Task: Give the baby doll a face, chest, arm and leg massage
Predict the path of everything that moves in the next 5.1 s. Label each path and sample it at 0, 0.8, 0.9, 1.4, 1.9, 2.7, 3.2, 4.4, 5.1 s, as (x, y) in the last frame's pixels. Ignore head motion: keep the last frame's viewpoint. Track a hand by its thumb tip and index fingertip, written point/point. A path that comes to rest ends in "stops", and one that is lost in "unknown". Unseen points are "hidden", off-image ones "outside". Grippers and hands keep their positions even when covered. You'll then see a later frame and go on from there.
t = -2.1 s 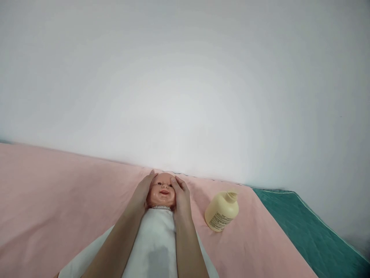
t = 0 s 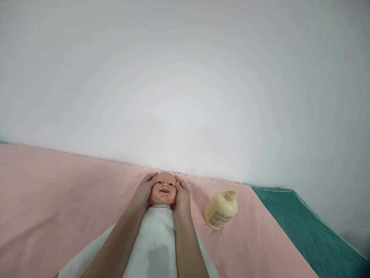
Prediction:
left hand: (160, 174)/(159, 174) (163, 175)/(159, 175) (162, 174)/(159, 175) (159, 171)/(160, 176) (163, 175)/(159, 175) (158, 175)/(159, 174) (162, 193)/(155, 180) unknown
right hand: (175, 181)/(175, 176) (172, 179)/(175, 176) (173, 179)/(174, 176) (175, 179)/(174, 176) (171, 179)/(174, 176) (176, 179)/(174, 175) (170, 197)/(178, 184) (172, 198)/(178, 184) (173, 196)/(178, 184)

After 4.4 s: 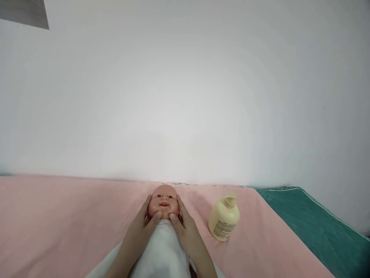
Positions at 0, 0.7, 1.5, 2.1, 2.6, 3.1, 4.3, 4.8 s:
right hand: (173, 212)/(178, 196) (173, 209)/(179, 196) (169, 212)/(179, 196) (177, 205)/(180, 196) (175, 205)/(179, 196) (171, 210)/(179, 196) (171, 209)/(179, 196) (180, 202)/(179, 195)

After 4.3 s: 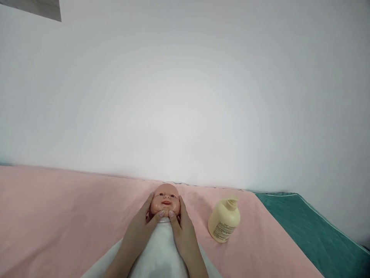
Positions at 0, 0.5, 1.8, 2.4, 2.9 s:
left hand: (161, 209)/(152, 193) (152, 201)/(152, 193) unknown
right hand: (172, 208)/(181, 195) (182, 202)/(180, 195) (181, 202)/(180, 195) (171, 210)/(180, 195) (179, 205)/(180, 195)

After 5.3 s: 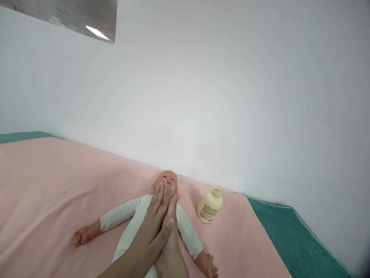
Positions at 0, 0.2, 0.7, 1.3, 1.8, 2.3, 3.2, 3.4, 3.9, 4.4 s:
left hand: (170, 215)/(173, 191) (159, 207)/(165, 195) (144, 199)/(149, 195) (166, 239)/(177, 239) (152, 218)/(160, 201) (130, 214)/(142, 201) (162, 236)/(168, 234) (165, 241)/(171, 239) (150, 216)/(160, 200) (135, 215)/(149, 201)

